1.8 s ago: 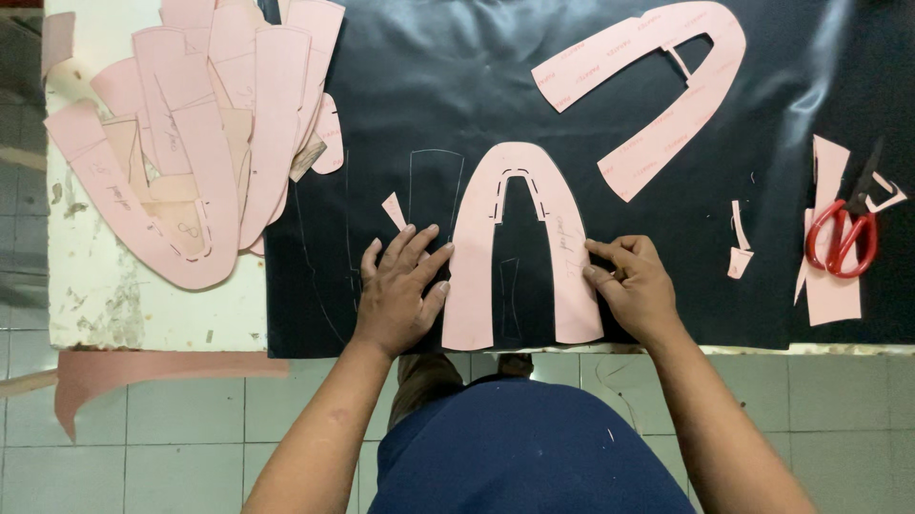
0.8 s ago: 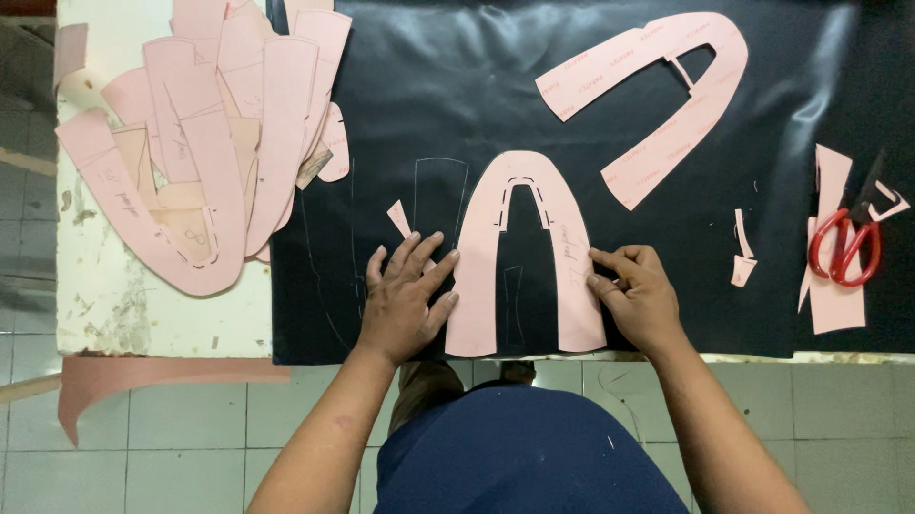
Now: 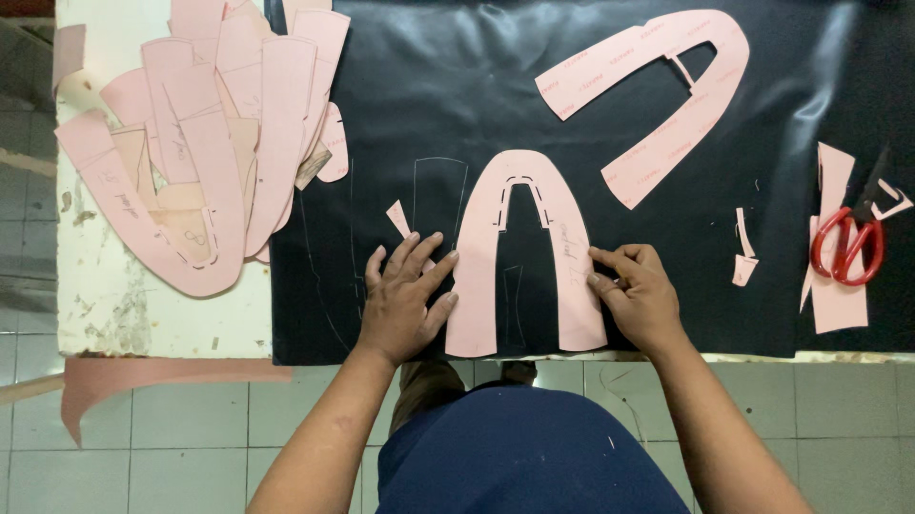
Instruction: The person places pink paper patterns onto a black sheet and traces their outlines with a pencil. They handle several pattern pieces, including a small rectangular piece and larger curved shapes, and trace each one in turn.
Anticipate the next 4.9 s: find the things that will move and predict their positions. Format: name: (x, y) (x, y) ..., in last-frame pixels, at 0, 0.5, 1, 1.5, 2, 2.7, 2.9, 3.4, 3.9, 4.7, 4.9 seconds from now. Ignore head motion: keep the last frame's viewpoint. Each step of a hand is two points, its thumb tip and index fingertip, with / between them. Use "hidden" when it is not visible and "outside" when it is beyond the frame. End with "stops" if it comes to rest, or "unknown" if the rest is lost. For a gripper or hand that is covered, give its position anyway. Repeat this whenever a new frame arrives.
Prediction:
thin pencil: (616, 283) (617, 282) (618, 282) (617, 283) (617, 284) (618, 283) (617, 283) (617, 283) (619, 282) (552, 204) (530, 189)
left hand: (454, 297)/(455, 260) (456, 297)/(456, 260) (456, 297)/(458, 260) (455, 298)/(455, 259) (459, 301)/(456, 260) (457, 303)/(455, 260) (458, 303)/(455, 262) (458, 303)/(455, 262) (460, 302)/(456, 258) (486, 271)/(495, 239) (489, 261)/(497, 238)
right hand: (592, 280)/(592, 253) (592, 280)/(594, 254) (594, 281)/(594, 254) (593, 281)/(594, 256) (591, 282)/(593, 255) (591, 281)/(593, 256) (592, 283)/(593, 256) (592, 282)/(594, 255) (593, 281)/(594, 256) (560, 196)/(552, 199) (538, 191)/(532, 189)

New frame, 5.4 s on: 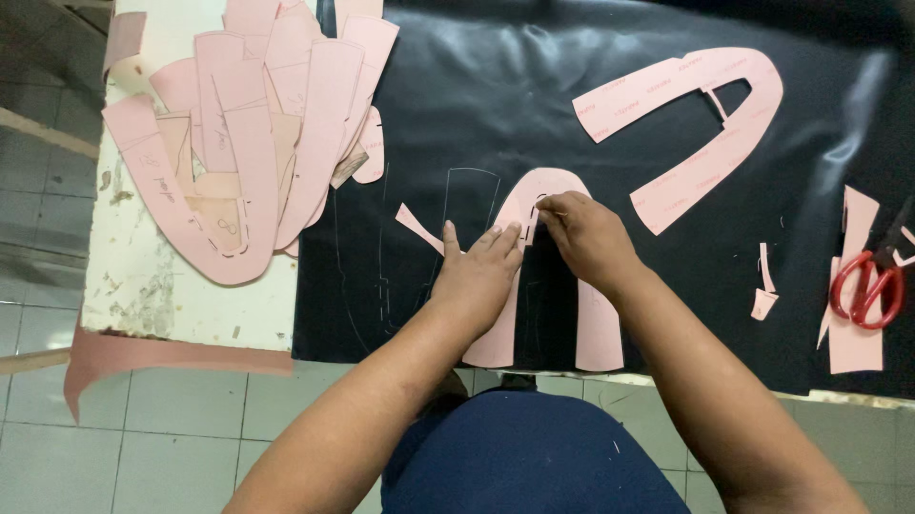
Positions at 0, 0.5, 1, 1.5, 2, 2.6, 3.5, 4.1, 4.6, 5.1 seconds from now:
thin pencil: (542, 210) (537, 222) (557, 198) (553, 194) (571, 187) (579, 192) (589, 219) (590, 241) (603, 240) (603, 238)
left hand: (499, 272)/(518, 245) (495, 275)/(513, 249) (498, 276)/(524, 232) (505, 274)/(528, 233) (502, 278)/(533, 234) (502, 276)/(532, 235) (496, 278)/(528, 237) (495, 273)/(525, 238) (491, 270)/(518, 237) (489, 270)/(516, 240)
right hand: (541, 214)/(542, 206) (540, 227)/(539, 220) (564, 198)/(560, 195) (553, 194)/(553, 189) (556, 191)/(560, 189) (565, 196)/(570, 190) (579, 222)/(580, 215) (580, 243)/(583, 236) (591, 242)/(589, 236) (588, 241)/(588, 235)

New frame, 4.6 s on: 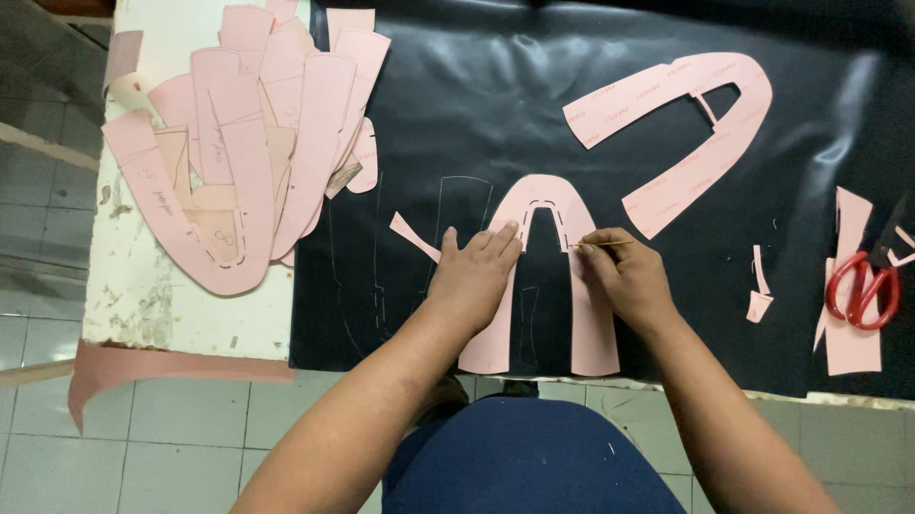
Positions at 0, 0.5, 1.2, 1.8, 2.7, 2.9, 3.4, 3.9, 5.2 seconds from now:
pink U-shaped paper pattern with dashed slots: (543, 191) (544, 191) (544, 192) (544, 189) (522, 177) (517, 171) (509, 168) (514, 175) (760, 113)
thin pencil: (600, 244) (600, 242) (550, 242) (562, 245) (586, 292) (580, 279) (587, 268) (609, 277) (628, 305)
left hand: (489, 276)/(516, 243) (487, 275)/(514, 246) (489, 275)/(506, 259) (483, 282)/(501, 260) (495, 338)/(478, 300) (496, 331)/(475, 290) (357, 249)/(304, 228) (362, 256)/(313, 244) (356, 266)/(304, 251)
right hand: (588, 247)/(587, 241) (585, 245)/(585, 240) (536, 248)/(534, 240) (566, 245)/(555, 241) (549, 331)/(595, 257) (553, 316)/(595, 249) (563, 301)/(599, 249) (583, 292)/(608, 266) (648, 303)/(645, 281)

